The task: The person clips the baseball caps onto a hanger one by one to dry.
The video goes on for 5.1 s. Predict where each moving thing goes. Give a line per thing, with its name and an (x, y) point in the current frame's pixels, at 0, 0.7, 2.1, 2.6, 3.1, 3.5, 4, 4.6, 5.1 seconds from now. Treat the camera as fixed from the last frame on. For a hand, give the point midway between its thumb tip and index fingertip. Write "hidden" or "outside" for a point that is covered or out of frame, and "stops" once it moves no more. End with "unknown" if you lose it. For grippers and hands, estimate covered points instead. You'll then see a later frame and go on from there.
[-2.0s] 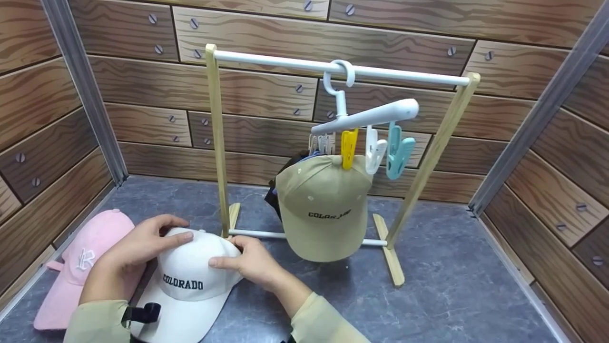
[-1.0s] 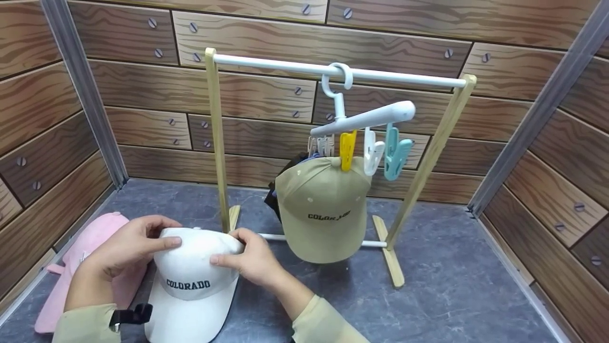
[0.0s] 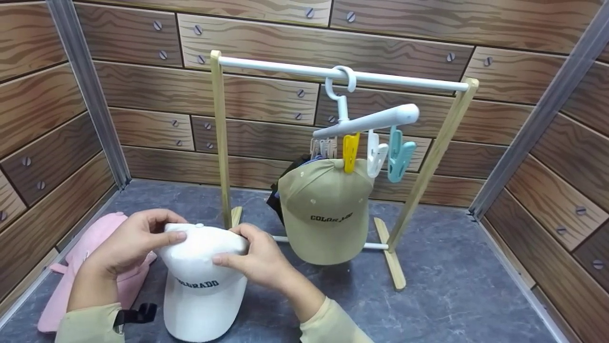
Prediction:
white COLORADO baseball cap: (202, 278) (218, 267) (259, 263) (271, 262) (289, 262) (303, 260) (317, 257) (328, 256) (329, 253)
left hand: (200, 235) (208, 230) (246, 229) (258, 227) (277, 227) (292, 225) (310, 223) (323, 221) (326, 215)
right hand: (231, 252) (240, 248) (283, 248) (298, 246) (319, 246) (334, 242) (353, 239) (365, 236) (366, 229)

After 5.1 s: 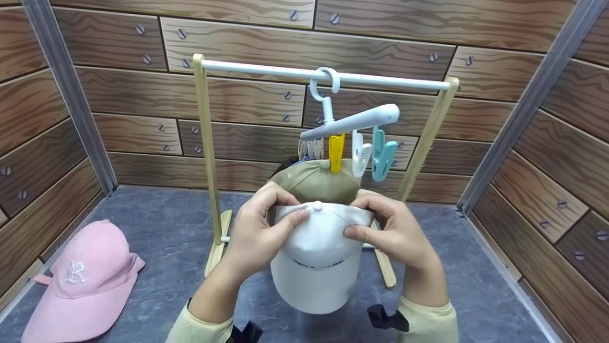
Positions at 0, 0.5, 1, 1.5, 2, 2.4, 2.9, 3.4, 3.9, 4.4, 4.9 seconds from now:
white COLORADO baseball cap: (317, 253) (322, 248) (323, 243) (329, 241) (330, 237) (328, 235) (322, 234) (321, 235) (321, 236) (322, 233) (324, 228)
left hand: (313, 216) (319, 209) (323, 202) (330, 198) (334, 193) (335, 190) (336, 190) (334, 192) (334, 191) (337, 190) (336, 184)
right hand: (354, 228) (360, 222) (362, 214) (369, 210) (373, 205) (371, 202) (364, 179) (356, 157) stops

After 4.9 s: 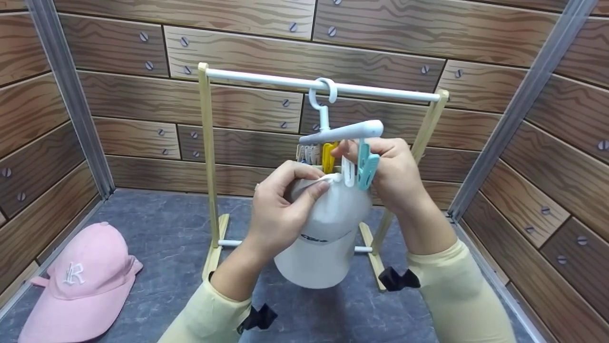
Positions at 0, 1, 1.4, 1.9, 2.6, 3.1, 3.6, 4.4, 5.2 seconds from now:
white COLORADO baseball cap: (322, 230) (321, 227) (322, 232) (317, 233) (311, 234) (306, 231) (303, 231) (264, 207) (264, 207)
pale blue hanger with clips: (341, 132) (339, 135) (335, 141) (291, 129) stops
left hand: (333, 188) (334, 186) (326, 191) (312, 204) (297, 215) (287, 221) (278, 229) (252, 236) (218, 237)
right hand: (349, 160) (352, 165) (357, 185) (358, 205) (352, 225) (344, 235) (332, 247) (295, 275) (252, 287)

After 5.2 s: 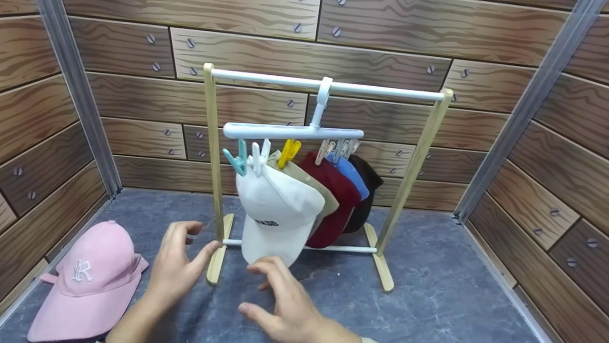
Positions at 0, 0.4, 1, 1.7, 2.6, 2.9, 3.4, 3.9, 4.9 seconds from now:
pink baseball cap: (88, 278) (88, 278) (88, 278) (88, 278) (88, 278) (88, 278) (99, 278) (106, 281) (122, 289)
left hand: (222, 236) (205, 235) (164, 227) (124, 227) (103, 234) (103, 236) (108, 240) (121, 242) (141, 253)
right hand: (255, 286) (233, 294) (209, 295) (187, 293) (177, 283) (172, 282) (163, 283) (166, 278) (173, 268)

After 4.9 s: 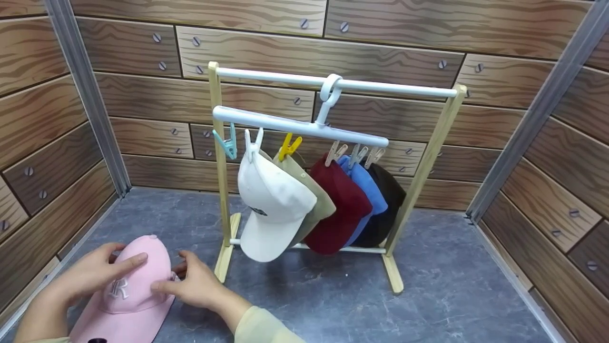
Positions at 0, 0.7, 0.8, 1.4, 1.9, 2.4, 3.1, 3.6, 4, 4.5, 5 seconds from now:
pink baseball cap: (128, 290) (138, 294) (140, 294) (141, 296) (149, 294) (161, 292) (168, 283) (175, 278) (183, 272) (191, 265) (200, 259)
left hand: (148, 252) (155, 255) (157, 255) (164, 256) (161, 252) (163, 254) (162, 241) (164, 233) (169, 229) (176, 220) (187, 214)
right hand: (180, 268) (175, 272) (176, 275) (175, 274) (182, 269) (192, 265) (192, 259) (194, 254) (202, 245) (212, 238) (224, 232)

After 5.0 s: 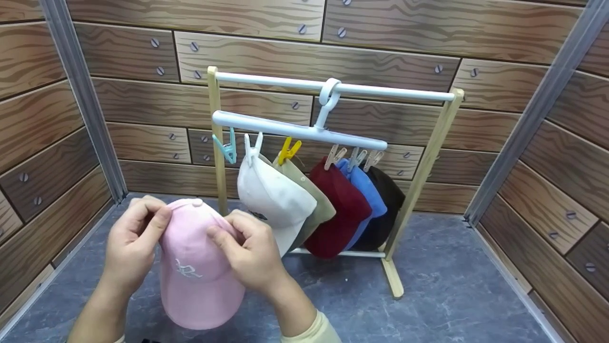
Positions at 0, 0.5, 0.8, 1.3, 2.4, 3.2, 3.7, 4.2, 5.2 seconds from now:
pink baseball cap: (199, 264) (210, 257) (214, 253) (223, 249) stops
left hand: (185, 219) (196, 212) (202, 208) (212, 203) (220, 204) (213, 199) stops
right hand: (223, 237) (238, 233) (243, 228) (249, 221) (248, 216) (239, 172) (235, 152) (232, 154) (245, 161)

